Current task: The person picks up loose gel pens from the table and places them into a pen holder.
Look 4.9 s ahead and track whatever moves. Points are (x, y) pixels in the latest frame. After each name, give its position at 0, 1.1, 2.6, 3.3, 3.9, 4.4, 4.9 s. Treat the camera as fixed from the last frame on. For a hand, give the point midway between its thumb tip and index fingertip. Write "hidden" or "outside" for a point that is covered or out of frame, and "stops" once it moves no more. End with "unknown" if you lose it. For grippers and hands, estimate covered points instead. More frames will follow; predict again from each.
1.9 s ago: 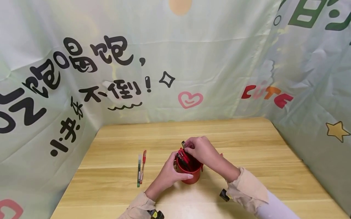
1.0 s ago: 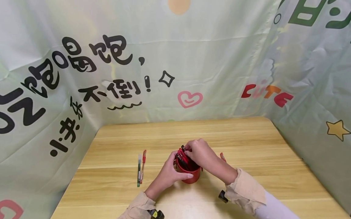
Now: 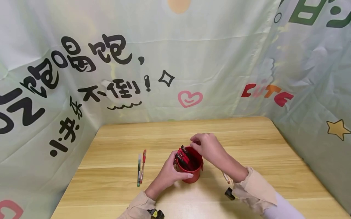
red gel pen: (231, 179) (231, 179) (231, 170) (232, 168) (228, 159) (221, 151) (214, 145)
right hand: (193, 144) (222, 148) (231, 163) (229, 159) (224, 149) (218, 141) (213, 136)

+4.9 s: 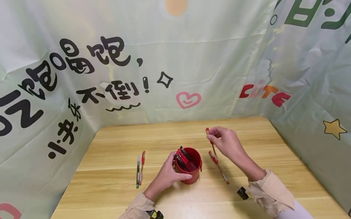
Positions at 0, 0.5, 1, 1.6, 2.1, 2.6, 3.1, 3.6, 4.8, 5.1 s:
red gel pen: (212, 145) (205, 140) (198, 137) (190, 145) (189, 149) (188, 153) (188, 155) stops
right hand: (211, 136) (205, 131) (199, 129) (189, 138) (188, 142) (187, 145) (186, 148) (187, 152) (201, 140) (206, 144)

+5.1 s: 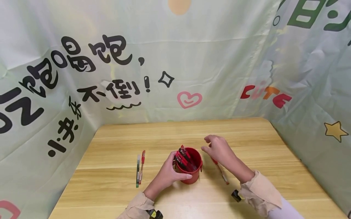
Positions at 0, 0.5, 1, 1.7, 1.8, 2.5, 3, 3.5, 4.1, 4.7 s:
red gel pen: (220, 169) (220, 169) (221, 169) (221, 168) (221, 168) (220, 162) (215, 152) (209, 145) (203, 140) (192, 146)
right hand: (206, 145) (214, 151) (217, 157) (219, 158) (219, 159) (215, 151) (212, 141) (207, 135) (203, 132) (193, 140)

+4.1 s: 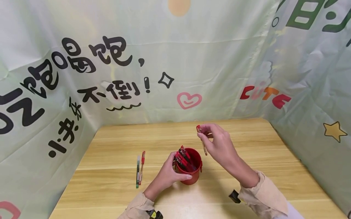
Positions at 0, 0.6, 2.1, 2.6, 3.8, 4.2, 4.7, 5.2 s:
red gel pen: (202, 141) (192, 146) (190, 157) stops
left hand: (190, 164) (190, 164) (190, 164) (190, 163) (190, 164) (191, 164) (170, 155) (142, 153)
right hand: (202, 133) (193, 141) (190, 152) (189, 148) (193, 164) stops

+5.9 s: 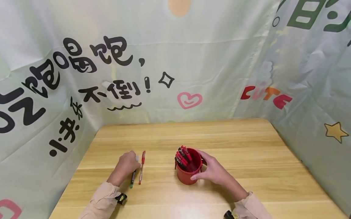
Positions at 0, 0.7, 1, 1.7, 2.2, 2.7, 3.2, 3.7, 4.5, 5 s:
green pen with translucent cap: (134, 172) (135, 167) (141, 162) (160, 146) (172, 145) (181, 153) (185, 162) (186, 163) (183, 162) (182, 163)
left hand: (138, 166) (142, 160) (146, 152) (166, 138) (179, 140) (185, 149) (188, 158) (189, 163) (183, 157) (174, 147)

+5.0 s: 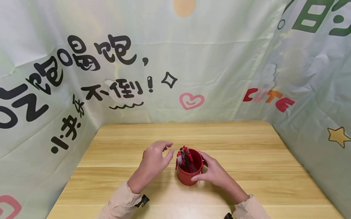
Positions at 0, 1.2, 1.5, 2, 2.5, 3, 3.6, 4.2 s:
red gel pen: hidden (142, 167) (141, 167) (141, 166) (143, 165) (150, 159) (163, 150) (176, 149)
left hand: (176, 148) (146, 153) (147, 155) (148, 155) (148, 154) (156, 144) (165, 138) (172, 140)

